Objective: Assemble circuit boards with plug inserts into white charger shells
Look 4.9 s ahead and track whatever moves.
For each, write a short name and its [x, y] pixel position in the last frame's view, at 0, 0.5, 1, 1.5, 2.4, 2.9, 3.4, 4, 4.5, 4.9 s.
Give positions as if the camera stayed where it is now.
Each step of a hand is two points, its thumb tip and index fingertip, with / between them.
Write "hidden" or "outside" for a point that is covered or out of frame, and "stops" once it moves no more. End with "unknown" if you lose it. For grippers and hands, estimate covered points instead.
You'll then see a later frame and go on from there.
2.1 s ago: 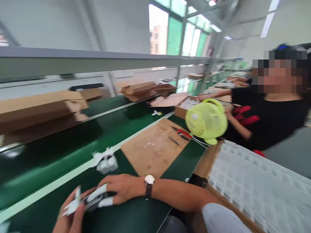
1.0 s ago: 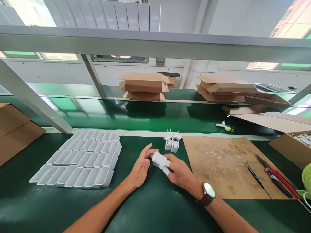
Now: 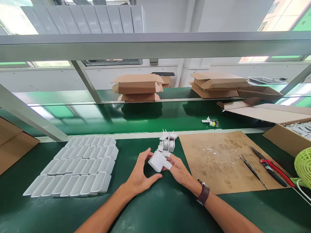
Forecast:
white charger with plug insert: [157, 161] [159, 163] [144, 149] [158, 141] stops
white charger shell: [101, 183] [101, 183] [101, 183] [101, 183] [144, 163] [151, 160] [148, 159] [144, 160] [147, 161] [147, 162]
circuit board with plug insert: [210, 122] [210, 122] [210, 122] [210, 122] [210, 122] [200, 129] [193, 134] [165, 174] [163, 168] [167, 163]
left hand: [158, 170]/[149, 149] [156, 169]/[151, 152] [149, 154]/[140, 141] [160, 150]/[153, 134] [144, 170]/[143, 171] [151, 169]/[152, 165] [150, 169]/[150, 163] [146, 164]/[144, 154] [149, 167]/[145, 151] [150, 168]/[145, 151]
right hand: [160, 161]/[155, 156] [160, 159]/[152, 160] [176, 147]/[176, 137] [175, 149]/[174, 136] [181, 146]/[179, 134] unknown

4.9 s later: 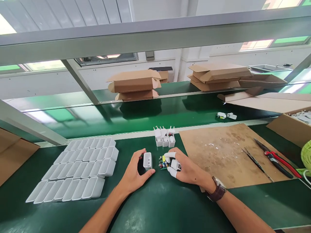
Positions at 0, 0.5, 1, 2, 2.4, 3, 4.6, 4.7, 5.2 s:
white charger shell: [148, 161] [148, 160] [149, 163] [152, 164] stops
circuit board with plug insert: [167, 162] [167, 164] [161, 165] [160, 165] [161, 165] [162, 165] [149, 158] stops
circuit board with plug insert: [225, 116] [225, 116] [225, 116] [225, 116] [225, 116] [225, 116] [174, 121] [174, 121] [201, 153]
left hand: [151, 167]/[145, 150] [149, 167]/[144, 150] [150, 167]/[147, 152] [150, 168]/[151, 154] [150, 168]/[151, 155] [151, 167]/[152, 155] [150, 166]/[150, 149] [151, 166]/[149, 149] [148, 161]/[149, 149]
right hand: [172, 167]/[163, 156] [172, 168]/[165, 160] [168, 169]/[161, 158] [168, 171]/[160, 162] [168, 172]/[160, 164] [170, 172]/[162, 167] [172, 122]/[173, 119] [174, 122]/[175, 119] [195, 155]/[192, 145]

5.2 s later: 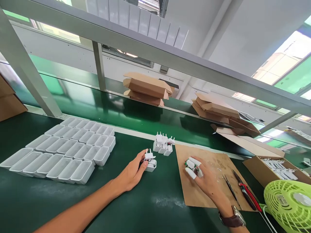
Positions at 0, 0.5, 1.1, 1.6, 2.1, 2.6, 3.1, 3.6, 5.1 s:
white charger shell: [150, 165] [147, 164] [150, 165] [150, 165] [152, 167] [151, 165] [145, 144] [153, 144] [153, 144]
circuit board with plug insert: [149, 157] [148, 157] [145, 165] [145, 166] hidden hidden hidden hidden hidden
white charger shell: [102, 155] [102, 155] [102, 155] [102, 155] [102, 155] [102, 155] [102, 155] hidden [141, 161]
circuit board with plug insert: [192, 168] [194, 167] [194, 167] [194, 167] [194, 167] [194, 167] [194, 167] [194, 167] [154, 169]
left hand: [146, 161]/[148, 150] [148, 169]/[146, 149] [148, 170]/[147, 155] [147, 168]/[147, 154] [148, 173]/[148, 154] [147, 170]/[148, 152] [146, 147]/[141, 136] [128, 151]/[126, 142] [143, 169]/[144, 150]
right hand: [187, 168]/[187, 159] [151, 169]/[146, 163] [155, 170]/[152, 163] [155, 171]/[151, 163] [158, 164]/[150, 163] [158, 165]/[150, 161] [169, 155]/[170, 147] [172, 157]/[176, 146] [155, 174]/[156, 162]

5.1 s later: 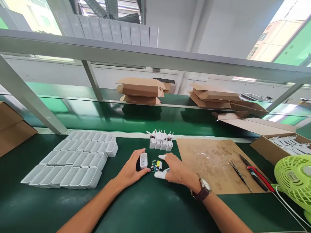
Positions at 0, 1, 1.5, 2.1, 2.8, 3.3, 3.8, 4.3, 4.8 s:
white charger shell: [144, 161] [147, 161] [147, 162] [149, 163] [149, 163] [150, 164] [155, 164] [153, 161] [152, 162]
circuit board with plug insert: [157, 166] [161, 159] [158, 160] [157, 162] [157, 162] [157, 163] [154, 158] [150, 152] [147, 158]
left hand: [147, 168]/[145, 150] [147, 169]/[146, 149] [146, 168]/[147, 150] [147, 168]/[149, 150] [148, 169]/[149, 151] [150, 170]/[151, 151] [150, 171]/[151, 152] [151, 171]/[141, 146] [147, 163]/[149, 155]
right hand: [159, 171]/[158, 159] [166, 165]/[166, 153] [167, 169]/[162, 154] [168, 172]/[158, 160] [168, 171]/[159, 163] [168, 172]/[159, 164] [167, 163]/[160, 154] [158, 164]/[152, 159] [155, 167]/[152, 161]

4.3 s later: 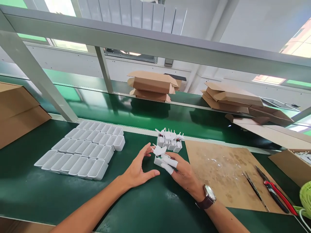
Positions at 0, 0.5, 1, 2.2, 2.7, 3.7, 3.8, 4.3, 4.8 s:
white charger with plug insert: [166, 142] [166, 142] [166, 142] [166, 142] [165, 142] [166, 141] [165, 141] [165, 123] [162, 123]
white charger shell: [160, 141] [160, 141] [160, 141] [160, 141] [159, 141] [160, 141] [159, 140] [160, 123] [157, 122]
white charger shell: [161, 161] [159, 161] [159, 160] [147, 155] [152, 138] [155, 139] [154, 138] [156, 122] [152, 120]
circuit board with plug insert: [159, 151] [154, 157] [155, 155] hidden hidden hidden hidden hidden hidden
row of white chargers: [172, 142] [172, 142] [172, 142] [172, 142] [166, 141] [167, 140] [164, 138] [160, 123] [150, 121]
left hand: [158, 171]/[150, 144] [154, 162]/[156, 153] [156, 165]/[154, 149] [151, 159]/[148, 142] [154, 143]/[150, 129] [154, 147]/[148, 133] [157, 144]/[151, 130] [158, 126]/[151, 114] [137, 140]/[138, 134]
right hand: [166, 165]/[160, 158] [162, 167]/[159, 160] [162, 165]/[160, 159] [173, 160]/[167, 153] [177, 152]/[178, 143] [179, 152]/[180, 141] [177, 150]/[177, 139] [172, 132]/[171, 123] [184, 142]/[181, 138]

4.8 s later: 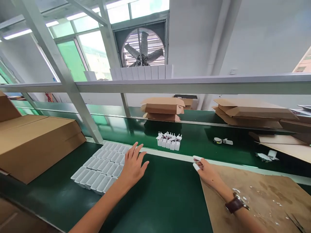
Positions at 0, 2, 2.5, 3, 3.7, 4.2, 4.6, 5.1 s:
white charger shell: hidden hidden [171, 173] [168, 173] [167, 172] [164, 177] stops
circuit board with plug insert: [222, 141] hidden hidden [217, 181] [197, 188] [184, 192] [181, 190] [181, 183]

